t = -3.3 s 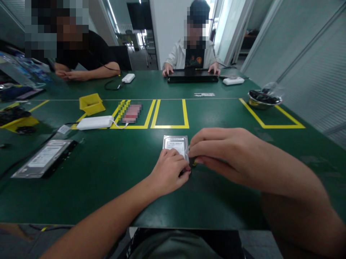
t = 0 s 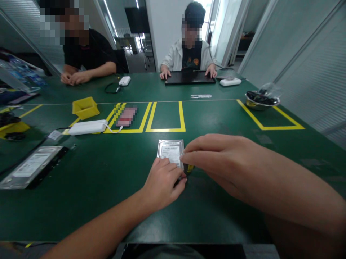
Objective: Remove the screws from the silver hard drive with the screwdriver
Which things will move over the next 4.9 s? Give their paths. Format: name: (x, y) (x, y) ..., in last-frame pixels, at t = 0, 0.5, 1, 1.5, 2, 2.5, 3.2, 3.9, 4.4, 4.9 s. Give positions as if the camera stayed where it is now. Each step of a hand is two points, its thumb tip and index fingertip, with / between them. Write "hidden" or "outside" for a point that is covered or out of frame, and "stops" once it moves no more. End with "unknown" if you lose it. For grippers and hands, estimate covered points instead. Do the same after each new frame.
black and yellow screwdriver: (189, 169) (188, 169) (186, 170) (190, 163) (189, 165) (188, 167) (193, 156) (187, 167) (187, 164) (185, 167)
right hand: (197, 162)/(194, 174) (197, 163)/(190, 172) (196, 166)/(190, 173) (182, 167)/(195, 167) (189, 166)/(187, 171) (198, 164)/(193, 170) (181, 155)/(203, 158) (198, 164)/(193, 173) (191, 163)/(183, 168) (189, 164)/(182, 168)

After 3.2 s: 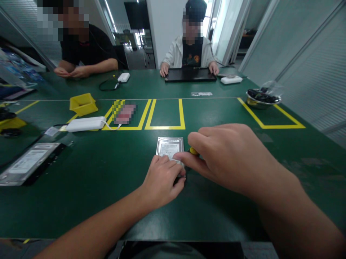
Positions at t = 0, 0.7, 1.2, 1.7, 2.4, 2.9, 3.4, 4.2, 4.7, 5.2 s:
black and yellow screwdriver: (192, 153) (187, 163) (187, 161) (185, 164) (185, 163) (186, 161) (191, 159) (193, 155) (190, 154) (188, 152)
right hand: (180, 152)/(203, 155) (199, 161)/(193, 170) (191, 159)/(183, 165) (189, 160)/(182, 165) (202, 156)/(181, 167) (200, 154)/(183, 162) (197, 157)/(189, 157) (177, 157)/(204, 158) (181, 154)/(201, 158) (185, 152)/(198, 155)

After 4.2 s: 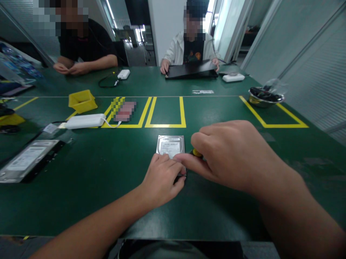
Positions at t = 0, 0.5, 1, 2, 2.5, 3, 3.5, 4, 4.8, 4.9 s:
black and yellow screwdriver: (196, 154) (193, 152) (191, 150) (188, 151) (196, 150) (245, 105) (217, 109) (209, 121) (209, 124) (209, 124)
left hand: (182, 176)/(181, 174) (183, 177)/(180, 176) (184, 176)/(180, 175) (182, 175)/(179, 176) (184, 177)/(180, 176) (183, 179)/(177, 177) (182, 180)/(177, 177) (183, 180)/(177, 177) (155, 148)/(152, 152) (144, 140)/(142, 144)
right hand: (179, 156)/(206, 157) (182, 152)/(204, 157) (186, 151)/(200, 153) (182, 156)/(195, 156) (192, 155)/(204, 152) (239, 110)/(248, 105) (214, 112)/(222, 108) (208, 124)/(215, 119) (175, 137)/(184, 126) (152, 156)/(162, 134)

